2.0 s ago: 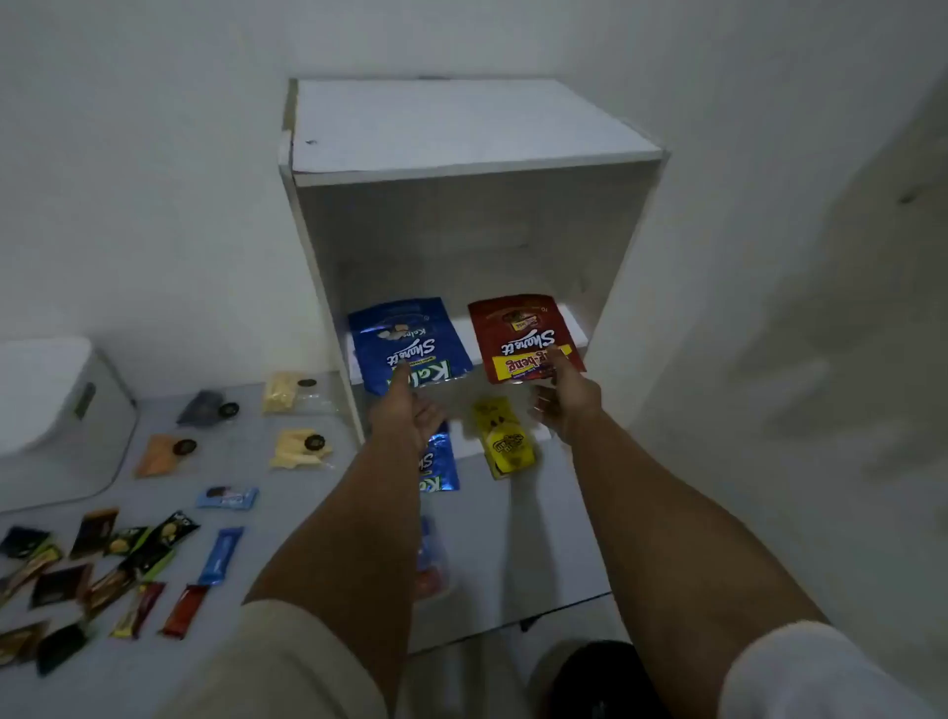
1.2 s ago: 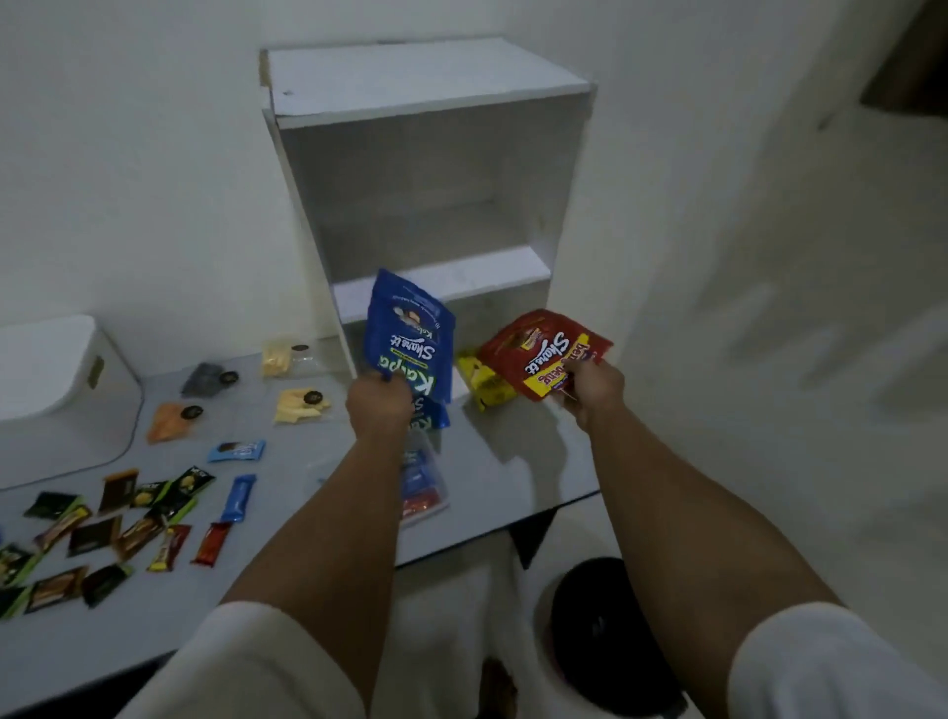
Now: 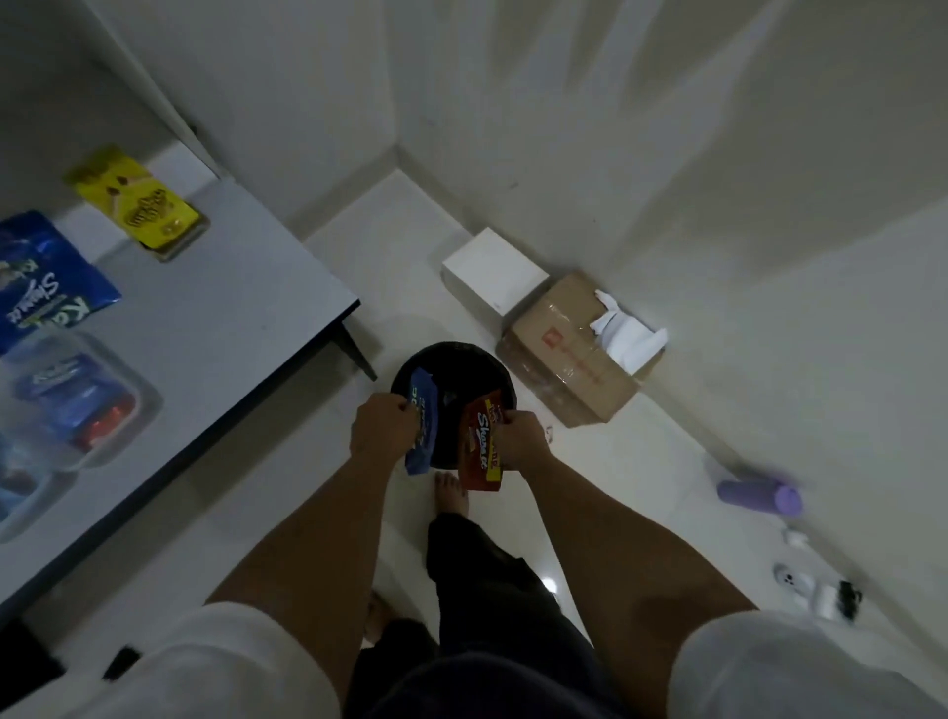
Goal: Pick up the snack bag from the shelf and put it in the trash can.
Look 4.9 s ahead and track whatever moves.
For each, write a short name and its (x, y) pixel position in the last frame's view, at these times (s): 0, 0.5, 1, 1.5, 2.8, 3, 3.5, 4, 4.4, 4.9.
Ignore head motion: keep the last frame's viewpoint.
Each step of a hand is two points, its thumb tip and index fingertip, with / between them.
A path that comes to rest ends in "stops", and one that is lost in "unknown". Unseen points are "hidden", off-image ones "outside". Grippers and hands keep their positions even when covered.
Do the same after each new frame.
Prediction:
blue Kalpa snack bag: (422, 421) (470, 420) (470, 420) (470, 420) (470, 420) (470, 420) (470, 420) (470, 420) hidden hidden
blue Kalpa snack bag: (41, 282) (41, 282) (41, 282) (41, 282) outside outside outside (139, 329) (371, 412) (477, 504)
yellow snack box: (138, 202) (138, 202) (138, 202) (138, 202) (164, 211) (175, 217) (182, 201) (363, 287) (478, 382) (484, 439)
left hand: (402, 411)/(400, 429) (404, 398)/(399, 410) (157, 374)/(141, 373) outside (16, 312)/(1, 337) (31, 311)/(16, 334) outside (139, 324)/(165, 315) (348, 388)/(360, 388) (454, 445)/(428, 434)
right hand: (497, 432)/(490, 441) (480, 384)/(478, 386) (312, 338)/(331, 328) (156, 281)/(183, 270) (129, 224)/(166, 211) (137, 228)/(166, 231) (147, 206)/(154, 210) (341, 319)/(350, 320) (481, 415)/(486, 426) (530, 443)/(539, 457)

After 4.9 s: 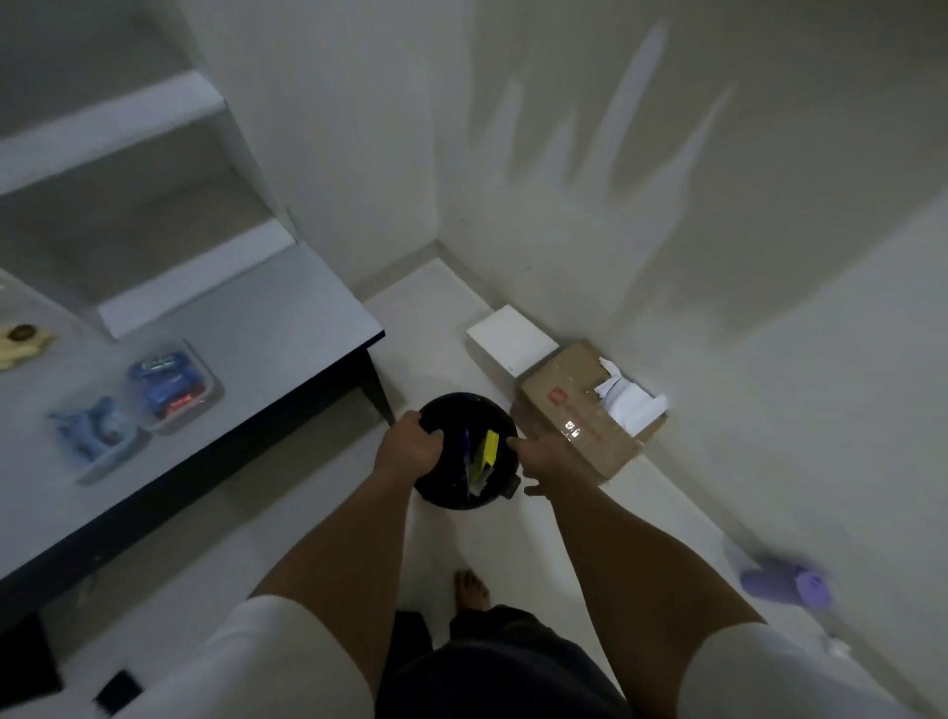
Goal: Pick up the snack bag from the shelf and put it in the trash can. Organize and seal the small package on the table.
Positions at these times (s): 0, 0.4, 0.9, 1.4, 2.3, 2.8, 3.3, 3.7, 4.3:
left hand: (439, 431)/(421, 426) (374, 442)/(364, 443) (9, 518)/(10, 509) outside outside outside outside outside outside
right hand: (507, 444)/(516, 462) (452, 437)/(465, 444) (185, 450)/(205, 448) outside outside outside outside outside outside

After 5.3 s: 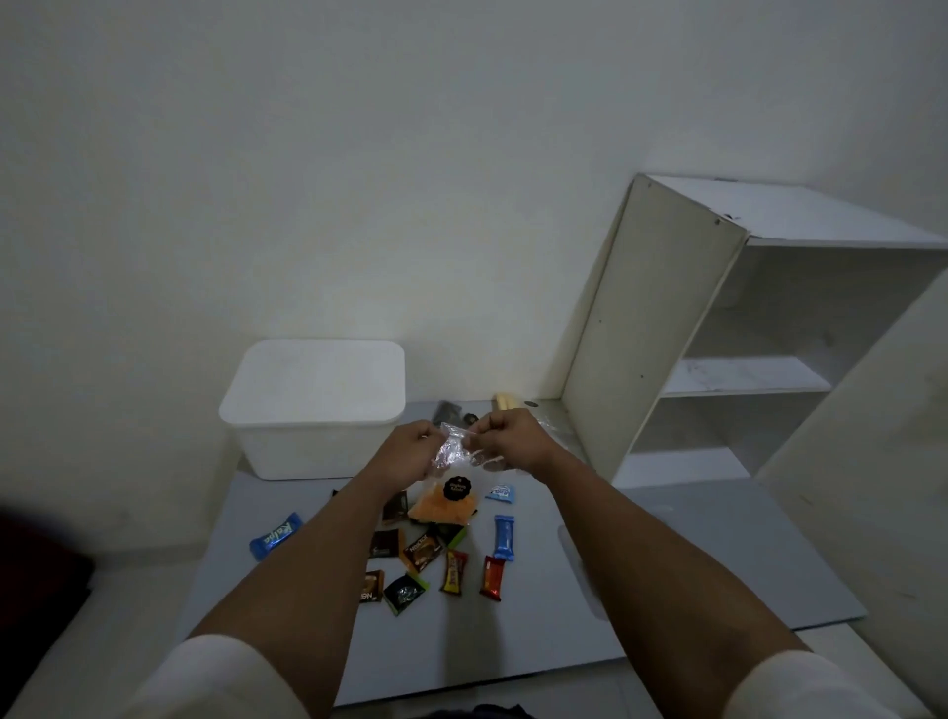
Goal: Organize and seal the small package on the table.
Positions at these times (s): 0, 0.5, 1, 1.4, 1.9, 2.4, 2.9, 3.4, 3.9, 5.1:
clear zip bag of orange snacks: (450, 488) (448, 499) (466, 516) (481, 519) (604, 528) (644, 542) (670, 529) (671, 525) (661, 511) (507, 423)
left hand: (444, 434)/(447, 448) (444, 438)/(444, 454) (453, 449)/(454, 470) (475, 460)/(473, 474) (585, 474)/(588, 488) (622, 484)/(619, 495) (640, 479)/(646, 489) (636, 469)/(650, 484) (626, 464)/(643, 482) (494, 424)/(494, 431)
right hand: (467, 443)/(472, 445) (459, 450)/(461, 452) (479, 465)/(481, 469) (504, 468)/(500, 474) (604, 475)/(600, 476) (634, 483)/(631, 486) (650, 473)/(650, 478) (658, 466)/(651, 475) (662, 449)/(654, 465) (521, 422)/(520, 418)

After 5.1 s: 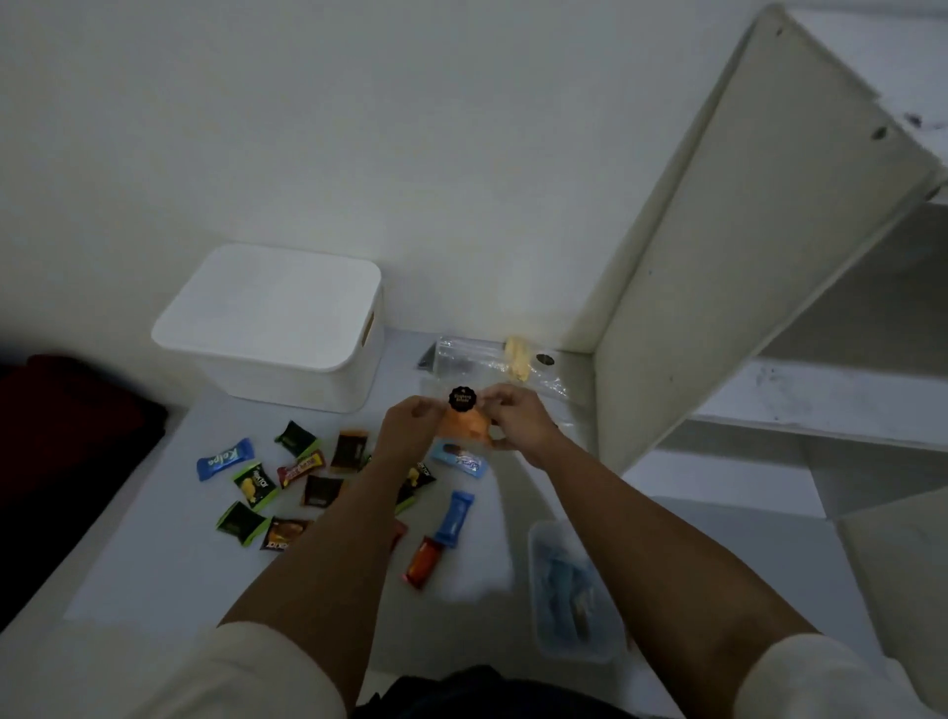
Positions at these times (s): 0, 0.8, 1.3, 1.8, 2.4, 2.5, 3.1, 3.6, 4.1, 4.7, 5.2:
clear zip bag of orange snacks: (464, 403) (408, 330) stops
clear zip bag of dark snacks: (434, 357) (434, 357) (448, 361) (448, 370) (540, 428) (551, 447) (571, 597) (487, 631) (406, 545) (332, 493) (321, 483)
left hand: (443, 404)/(444, 410) (410, 336)/(401, 339) (431, 363)/(432, 359) (433, 367)/(429, 360) (538, 452)/(516, 438) (547, 468)/(530, 460) (564, 547)/(559, 570) (472, 572)/(490, 596) (380, 515)/(376, 550) (325, 474)/(297, 498) (281, 450)/(294, 435)
right hand: (480, 407)/(476, 404) (421, 327)/(421, 317) (452, 392)/(472, 346) (466, 378)/(474, 381) (541, 423)/(560, 410) (553, 440)/(576, 428) (574, 538)/(570, 537) (483, 572)/(470, 571) (433, 515)/(436, 504) (347, 484)/(350, 453) (357, 471)/(341, 454)

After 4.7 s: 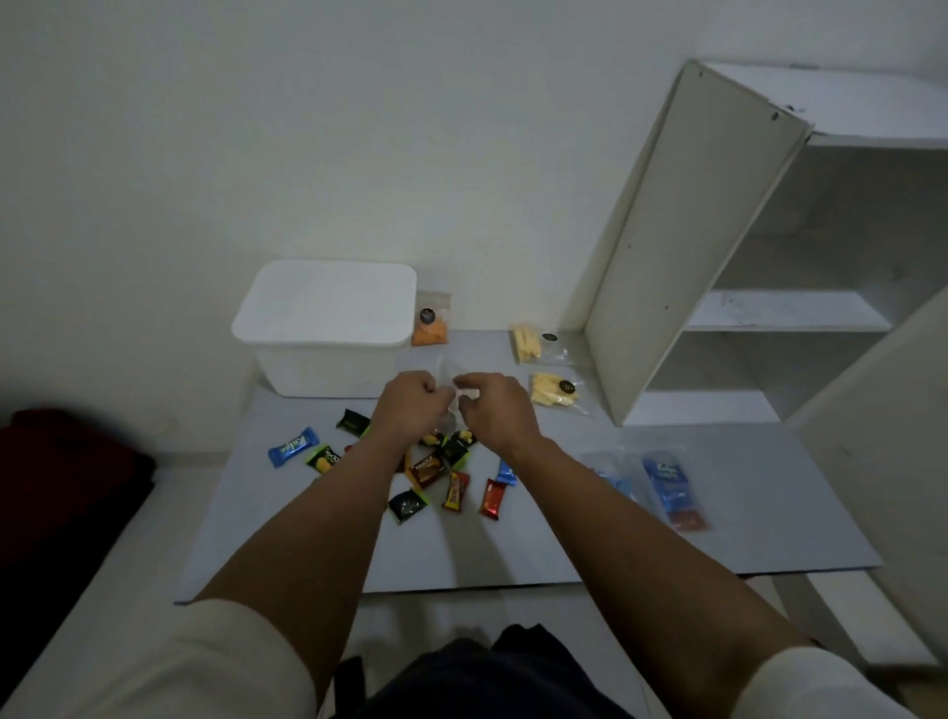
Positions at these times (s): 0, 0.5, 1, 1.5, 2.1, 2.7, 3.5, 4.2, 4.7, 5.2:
clear zip bag of dark snacks: (447, 409) (436, 404) (433, 437) (442, 447) (436, 439) (435, 435) (440, 426) (448, 419) (437, 435) (437, 440)
left hand: (447, 388)/(432, 405) (420, 367)/(415, 365) (417, 378)/(414, 391) (437, 380)/(438, 398) (433, 369)/(435, 390) (434, 372)/(440, 390) (425, 366)/(434, 375) (421, 366)/(432, 379) (430, 376)/(439, 391) (427, 375)/(433, 397)
right hand: (463, 396)/(456, 377) (467, 387)/(450, 379) (448, 382)/(457, 386) (461, 391)/(464, 393) (459, 382)/(463, 388) (458, 378)/(465, 385) (472, 360)/(465, 370) (464, 369)/(461, 373) (455, 379)/(454, 386) (446, 386)/(454, 392)

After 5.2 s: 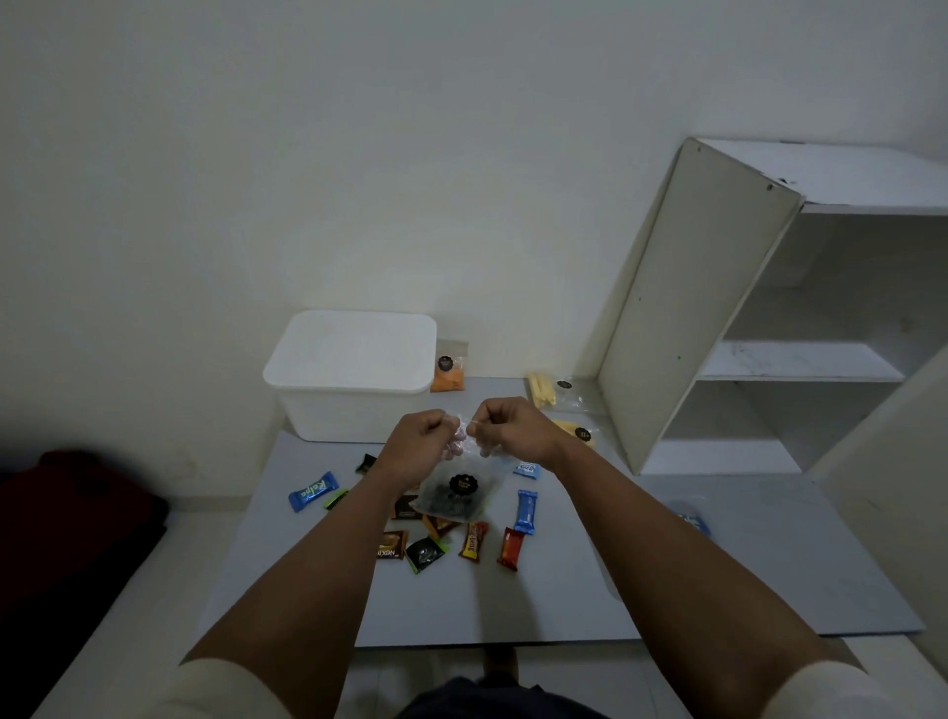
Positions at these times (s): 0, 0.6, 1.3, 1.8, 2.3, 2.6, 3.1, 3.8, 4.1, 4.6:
clear zip bag of dark snacks: (459, 485) (480, 473) (495, 381) (483, 374) stops
clear zip bag of yellow sticks: (552, 390) (552, 390) (552, 390) (552, 390) (553, 393) (549, 395) (531, 373) (474, 430) (468, 462) (474, 480)
left hand: (451, 421)/(456, 442) (475, 418)/(478, 437) (493, 375)/(482, 376) (480, 386)/(463, 383) (546, 386)/(535, 382) (540, 391)/(532, 390) (526, 363)/(527, 367) (469, 398)/(476, 411) (458, 427)/(457, 442) (473, 434)/(460, 460)
right hand: (469, 431)/(477, 437) (497, 429)/(502, 438) (513, 373)/(509, 373) (527, 372)/(523, 366) (577, 397)/(598, 394) (575, 401)/(581, 405) (540, 364)/(545, 356) (478, 407)/(480, 414) (504, 431)/(506, 426) (508, 454)/(496, 436)

